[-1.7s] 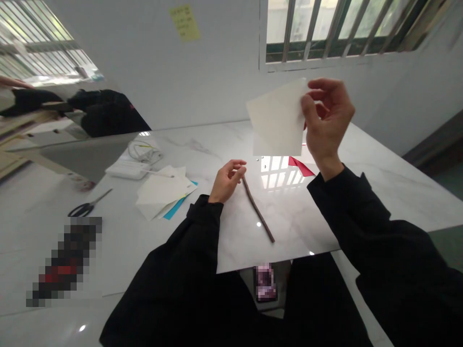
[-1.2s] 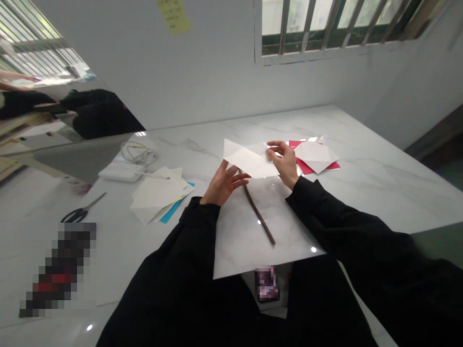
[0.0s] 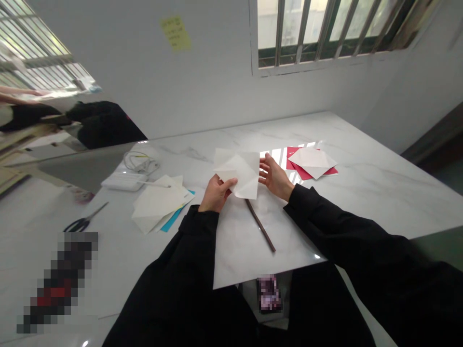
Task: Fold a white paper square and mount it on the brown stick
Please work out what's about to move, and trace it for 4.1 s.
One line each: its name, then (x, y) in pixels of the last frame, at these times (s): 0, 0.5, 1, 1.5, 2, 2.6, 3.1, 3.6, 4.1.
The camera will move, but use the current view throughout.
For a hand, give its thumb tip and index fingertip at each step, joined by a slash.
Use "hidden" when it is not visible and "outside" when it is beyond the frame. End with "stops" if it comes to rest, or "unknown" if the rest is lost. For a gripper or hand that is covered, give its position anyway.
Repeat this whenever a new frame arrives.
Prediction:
white folded paper square: (239, 173) (241, 182) (241, 181) (243, 182) (243, 182) (246, 185) (245, 184) stops
left hand: (239, 179)/(233, 168) (242, 184)/(235, 168) (240, 178)/(237, 169) (245, 183)/(240, 170) (245, 184)/(240, 171) (244, 183)/(239, 172) (247, 183)/(243, 174) (246, 182)/(241, 173) (241, 177)/(236, 171)
right hand: (263, 154)/(257, 162) (248, 171)/(246, 170) (246, 174)/(246, 171) (246, 177)/(246, 172) (245, 179)/(245, 173) (246, 176)/(246, 172) (245, 176)/(251, 175) (243, 181)/(244, 178) (245, 178)/(244, 173)

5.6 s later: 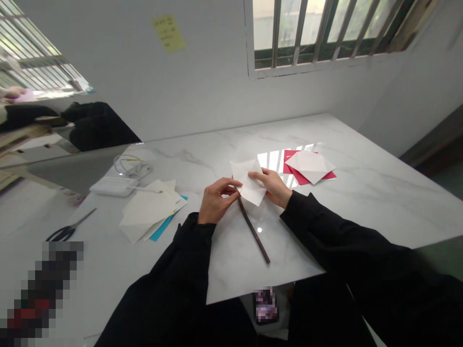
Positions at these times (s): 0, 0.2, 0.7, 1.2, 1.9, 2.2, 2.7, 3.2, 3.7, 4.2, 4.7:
white folded paper square: (249, 181) (250, 181) (230, 173) (221, 171) (231, 169) (232, 180) (245, 200) (249, 200) (253, 208) (250, 210) (250, 209)
brown stick: (252, 228) (252, 228) (252, 228) (252, 223) (208, 252) (204, 238) (193, 206) stops
left hand: (244, 191)/(242, 186) (245, 192)/(243, 184) (236, 185)/(230, 177) (226, 180)/(218, 172) (233, 179)/(229, 173) (230, 185)/(229, 182) (245, 209)/(244, 197) (239, 214)/(243, 209) (247, 224)/(245, 211) (242, 218)/(246, 207) (242, 218)/(246, 210)
right hand: (248, 174)/(248, 172) (248, 174)/(248, 172) (241, 173)/(241, 177) (241, 213)/(232, 206) (208, 238)/(208, 230) (240, 202)/(238, 202) (255, 204)/(247, 195) (258, 214)/(246, 198) (259, 205)/(251, 185) (259, 203)/(254, 198) (257, 207)/(251, 205)

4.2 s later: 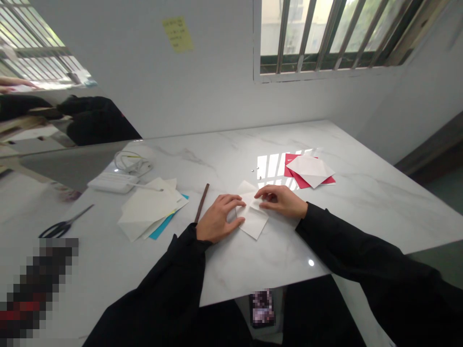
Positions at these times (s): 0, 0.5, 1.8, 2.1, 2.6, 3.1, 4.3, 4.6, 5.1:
white folded paper square: (252, 211) (251, 210) (247, 208) (245, 199) stops
left hand: (244, 219)/(247, 208) (243, 219)/(247, 211) (240, 226)/(239, 226) (236, 220)/(237, 221) (236, 222)/(236, 214) (239, 213)/(235, 218) (240, 212)/(246, 207) stops
right hand: (260, 205)/(255, 200) (258, 209)/(252, 206) (260, 207)/(247, 210) (257, 214)/(246, 208) (256, 213)/(246, 206) (257, 212)/(256, 210) (259, 210)/(252, 209) (261, 209)/(258, 211) (264, 211)/(260, 213)

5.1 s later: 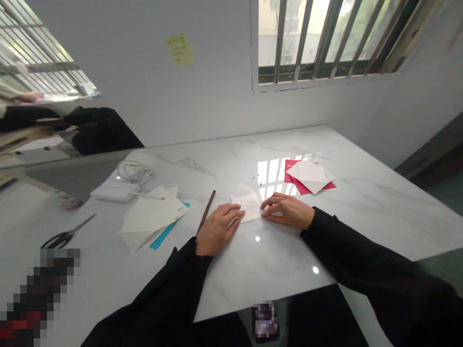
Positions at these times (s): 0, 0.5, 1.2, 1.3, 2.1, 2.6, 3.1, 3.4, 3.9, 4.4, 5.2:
white folded paper square: (247, 204) (248, 208) (249, 221) (247, 219) (249, 211) (249, 209) (247, 208) (247, 208) (247, 209) (248, 208) (247, 212)
left hand: (240, 219)/(246, 214) (242, 214)/(242, 208) (242, 218)/(248, 213) (241, 219)/(244, 216) (241, 222)/(238, 226) (246, 219)/(247, 202) (245, 217)/(247, 204) (244, 218)/(249, 212) stops
right hand: (265, 218)/(262, 221) (243, 249)/(237, 238) (263, 225)/(259, 225) (263, 224)/(261, 226) (264, 219)/(264, 221) (264, 218)/(264, 220) (262, 215)/(257, 212) (261, 216)/(255, 216) (262, 216)/(257, 217) (256, 229)/(245, 225) (259, 216)/(249, 202)

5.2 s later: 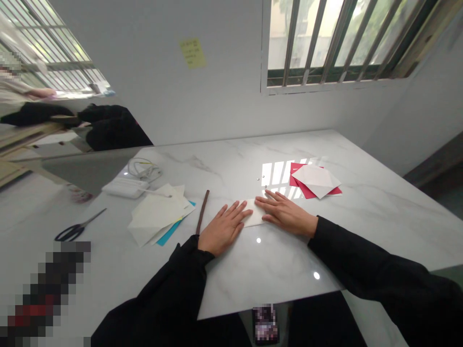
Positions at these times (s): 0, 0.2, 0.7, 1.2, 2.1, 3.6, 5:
white folded paper square: (252, 213) (253, 213) (251, 213) (254, 212) (251, 203) (240, 197) (245, 198)
left hand: (243, 224)/(252, 212) (240, 224)/(253, 213) (245, 215)/(243, 194) (248, 211)/(242, 184) (251, 204)/(248, 193) (242, 197)/(238, 192) (250, 200)/(246, 194)
right hand: (263, 218)/(254, 203) (265, 208)/(257, 204) (259, 204)/(256, 201) (261, 206)/(253, 196) (251, 207)/(248, 198) (276, 186)/(273, 188) (253, 201)/(252, 201)

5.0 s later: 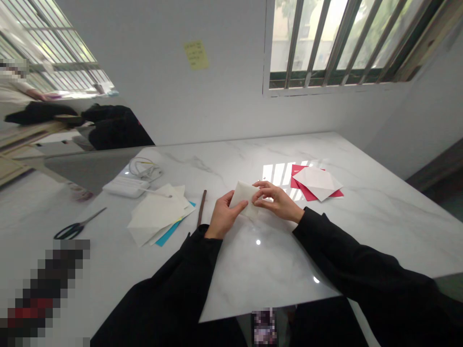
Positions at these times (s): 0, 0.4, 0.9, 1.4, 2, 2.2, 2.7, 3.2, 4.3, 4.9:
right hand: (254, 203)/(253, 203) (251, 203)/(251, 203) (252, 202)/(252, 202) (252, 202)/(253, 202) (252, 201)/(253, 201) (252, 200)/(254, 198) (251, 201)/(253, 190) (252, 201)/(256, 197) stops

